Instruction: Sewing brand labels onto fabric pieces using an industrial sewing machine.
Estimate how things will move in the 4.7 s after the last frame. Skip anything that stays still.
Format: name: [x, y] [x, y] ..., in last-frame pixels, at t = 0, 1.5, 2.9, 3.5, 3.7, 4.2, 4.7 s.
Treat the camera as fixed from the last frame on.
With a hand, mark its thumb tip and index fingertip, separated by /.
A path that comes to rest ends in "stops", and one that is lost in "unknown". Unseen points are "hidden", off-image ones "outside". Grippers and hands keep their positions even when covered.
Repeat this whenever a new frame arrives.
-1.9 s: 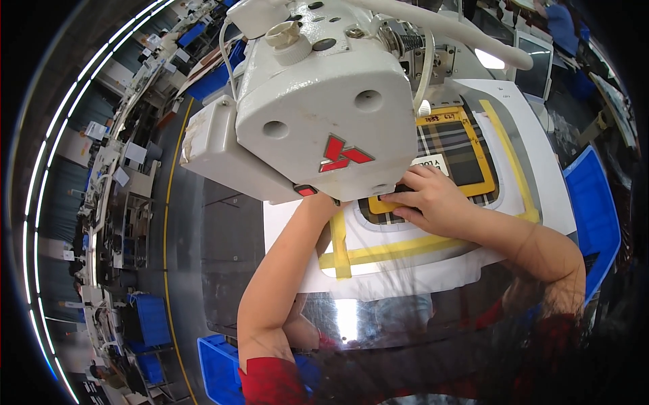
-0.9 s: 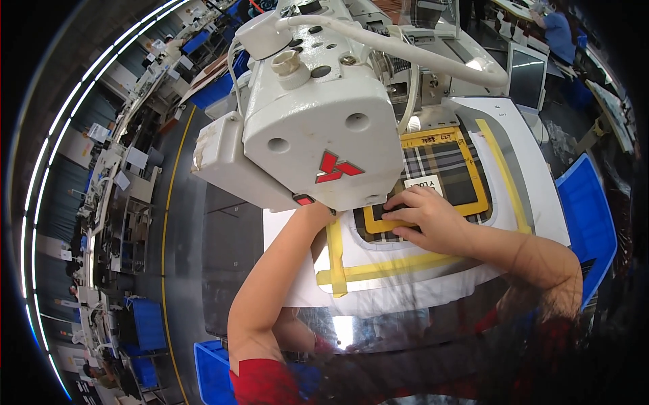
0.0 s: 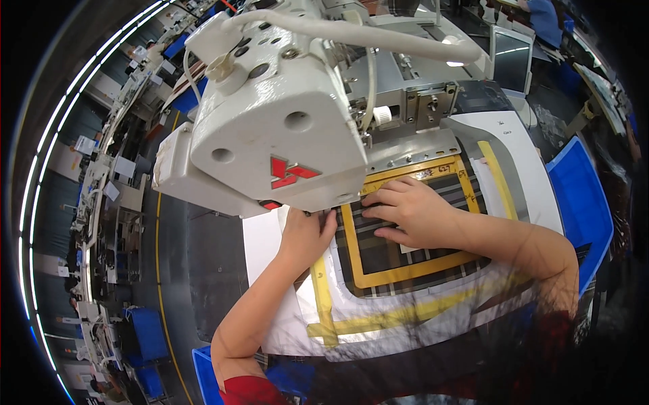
left hand: [334, 216]/[326, 205] [372, 255]/[375, 224] [414, 242]/[411, 208] [426, 233]/[423, 199] [433, 234]/[425, 196] [428, 241]/[435, 207] [429, 259]/[434, 233]
right hand: [380, 233]/[371, 212] [457, 208]/[453, 189] [444, 217]/[441, 194] [435, 222]/[433, 196] [447, 225]/[441, 204] [457, 254]/[448, 240] [456, 253]/[447, 239]

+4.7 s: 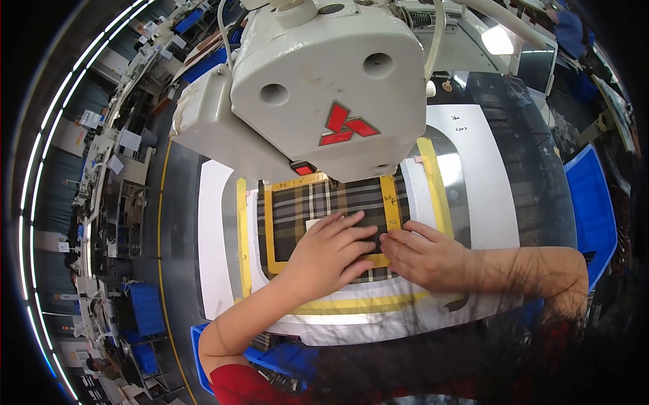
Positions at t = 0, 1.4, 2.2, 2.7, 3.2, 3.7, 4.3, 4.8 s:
plaid fabric piece with brand label: [331, 225] [315, 224] [293, 239] [293, 239] [293, 239] [416, 242] [188, 355] hidden
left hand: [366, 267]/[373, 240] [351, 246]/[345, 213] [366, 314]/[373, 278] [356, 311]/[360, 287] [359, 290]/[357, 278] [445, 278]/[460, 257] [178, 375]/[168, 366] [211, 332]/[210, 326]
right hand: [399, 266]/[391, 249] [398, 234]/[392, 217] [389, 262]/[385, 246] [399, 231]/[395, 216] [474, 198]/[474, 196] [492, 234]/[490, 231] [474, 253]/[464, 251] [469, 290]/[470, 283]

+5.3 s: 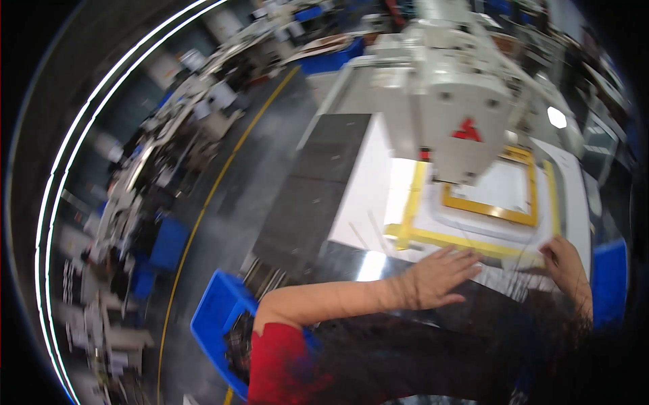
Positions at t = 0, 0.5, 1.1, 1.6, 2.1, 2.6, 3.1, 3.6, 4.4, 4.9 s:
white backing strip: [492, 275] hidden hidden [477, 290] [477, 290] [477, 290] [477, 290] [477, 290] [477, 290] hidden
left hand: [458, 300]/[477, 266] [463, 243]/[460, 242] [480, 239]/[470, 243] [447, 253]/[444, 237] [452, 253]/[459, 218] [450, 249]/[458, 215] [452, 248]/[458, 215] [458, 250]/[466, 219] [353, 258]/[352, 240] [290, 296]/[285, 288]

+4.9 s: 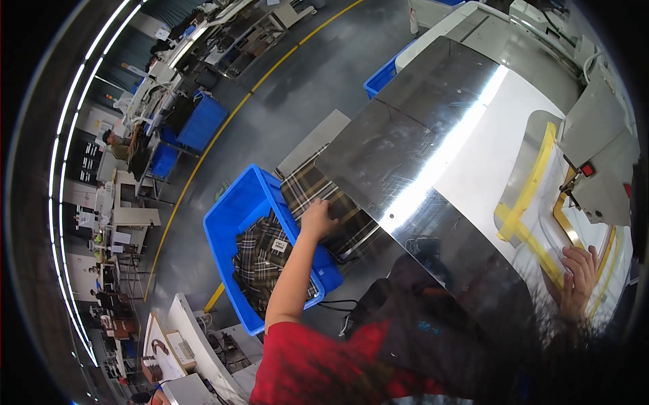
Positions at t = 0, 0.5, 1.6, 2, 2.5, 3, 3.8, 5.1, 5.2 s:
plaid fabric panel: [324, 202] [327, 205] [278, 159] [390, 173] [423, 183] [457, 183] [525, 236] [561, 216] [560, 218]
white backing strip: hidden hidden [534, 300] [510, 288] [510, 310] stops
left hand: [332, 214]/[328, 204] [339, 211]/[333, 204] [248, 175]/[257, 171] [412, 175]/[407, 171] [504, 163]/[508, 141] [529, 150]/[531, 132] [545, 166]/[549, 152] [507, 261]/[536, 232] [507, 259]/[535, 232]
right hand: [568, 269]/[567, 264] [552, 283]/[551, 280] [519, 306]/[523, 284] [502, 310]/[503, 286] [517, 266]/[516, 240] [520, 236]/[520, 218] [589, 285]/[593, 274] [552, 301]/[572, 281] [550, 303]/[570, 283]

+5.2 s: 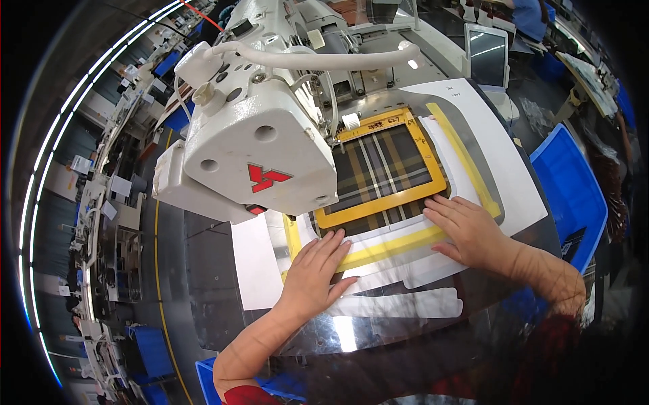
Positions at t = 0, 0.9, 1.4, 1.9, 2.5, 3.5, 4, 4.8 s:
plaid fabric panel: [377, 180] [382, 175] [330, 233] stops
plaid pocket piece with brand label: hidden hidden [532, 208] [523, 205] [437, 227] [376, 173] [370, 178] [383, 170]
left hand: [353, 277]/[346, 239] [353, 282]/[355, 247] [362, 316]/[382, 289] [337, 304]/[347, 282] [440, 220]/[442, 209] [283, 209]/[289, 201] [322, 188]/[319, 160] [328, 204]/[327, 184]
right hand: [432, 246]/[429, 211] [429, 241]/[430, 215] [552, 197]/[555, 195] [541, 210]/[545, 211] [450, 294]/[438, 287] [396, 135]/[398, 135] [387, 139]/[385, 126] [358, 228]/[342, 214]

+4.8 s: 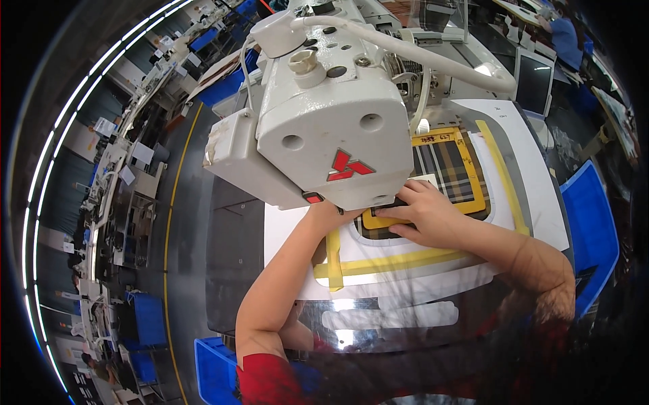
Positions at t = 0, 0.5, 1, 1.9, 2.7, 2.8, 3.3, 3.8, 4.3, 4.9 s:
plaid fabric panel: [426, 223] [426, 223] [426, 223] [426, 223] [426, 223] [426, 223] [403, 233] [418, 235] [428, 235] [431, 236]
plaid pocket piece with brand label: [424, 177] [426, 176] [432, 175] [430, 176] [432, 172] [429, 172] [422, 177] [416, 189] [419, 197] [420, 196]
left hand: [367, 202]/[369, 182] [367, 206]/[372, 183] [366, 205]/[371, 183] [352, 194]/[366, 180] [348, 196]/[360, 180] [348, 196]/[359, 180] [352, 190]/[362, 171] [351, 180]/[350, 170] [355, 197]/[354, 184] [382, 217]/[390, 190]
right hand: [395, 231]/[382, 214] [393, 229]/[381, 214] [396, 230]/[383, 214] [396, 228]/[383, 213] [398, 224]/[392, 212] [398, 223]/[391, 212] [397, 209]/[391, 199] [395, 198]/[385, 177] [444, 184]/[441, 162] [457, 180]/[454, 160]

